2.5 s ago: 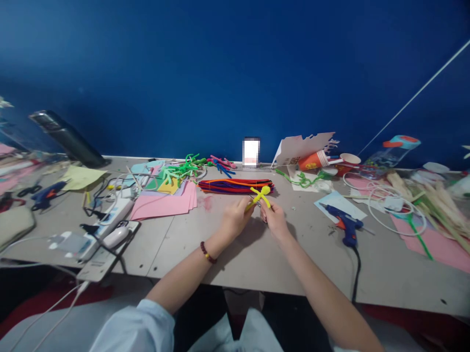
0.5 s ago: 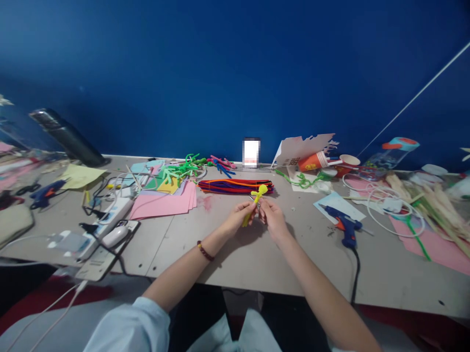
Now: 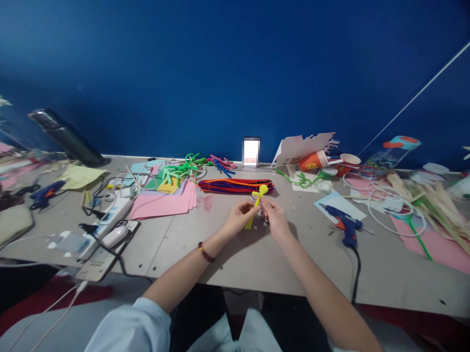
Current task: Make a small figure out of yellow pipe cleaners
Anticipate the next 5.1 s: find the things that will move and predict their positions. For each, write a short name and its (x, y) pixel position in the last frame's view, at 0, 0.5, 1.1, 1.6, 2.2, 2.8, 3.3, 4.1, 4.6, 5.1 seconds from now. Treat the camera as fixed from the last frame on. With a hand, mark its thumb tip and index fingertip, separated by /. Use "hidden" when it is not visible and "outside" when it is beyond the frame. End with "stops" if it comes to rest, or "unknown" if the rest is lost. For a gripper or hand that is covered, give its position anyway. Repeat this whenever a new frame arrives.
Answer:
left hand: (261, 207)/(257, 210) (252, 199)/(253, 205) (254, 201)/(255, 208) (254, 201)/(253, 210) (258, 209)/(257, 207) (254, 203)/(255, 204) stops

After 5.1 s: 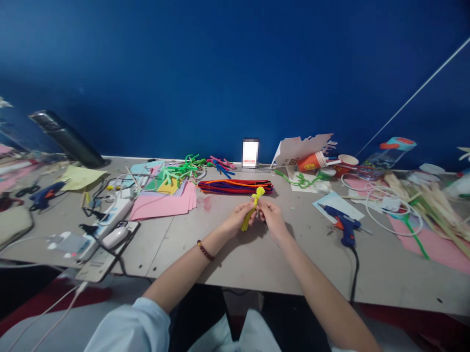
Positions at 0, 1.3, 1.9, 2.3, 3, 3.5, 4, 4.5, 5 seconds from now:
left hand: (256, 203)/(254, 214) (259, 208)/(256, 206) (258, 205)/(257, 206) (258, 205)/(257, 207) (254, 202)/(252, 200) stops

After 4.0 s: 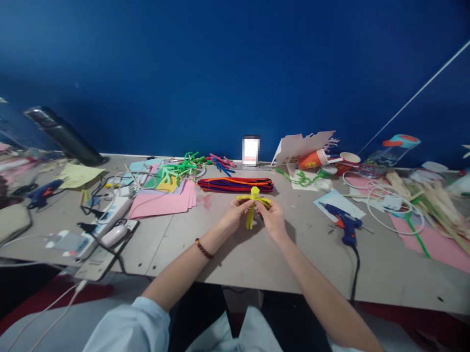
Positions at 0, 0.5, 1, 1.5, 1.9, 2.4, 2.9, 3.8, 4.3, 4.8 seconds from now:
right hand: (256, 201)/(257, 200) (256, 201)/(258, 200) (254, 202)/(257, 200) (256, 202)/(253, 200) (257, 201)/(256, 201) (265, 201)/(259, 199) (259, 203)/(253, 200) (255, 203)/(252, 209) (255, 208)/(252, 207) (259, 204)/(252, 201)

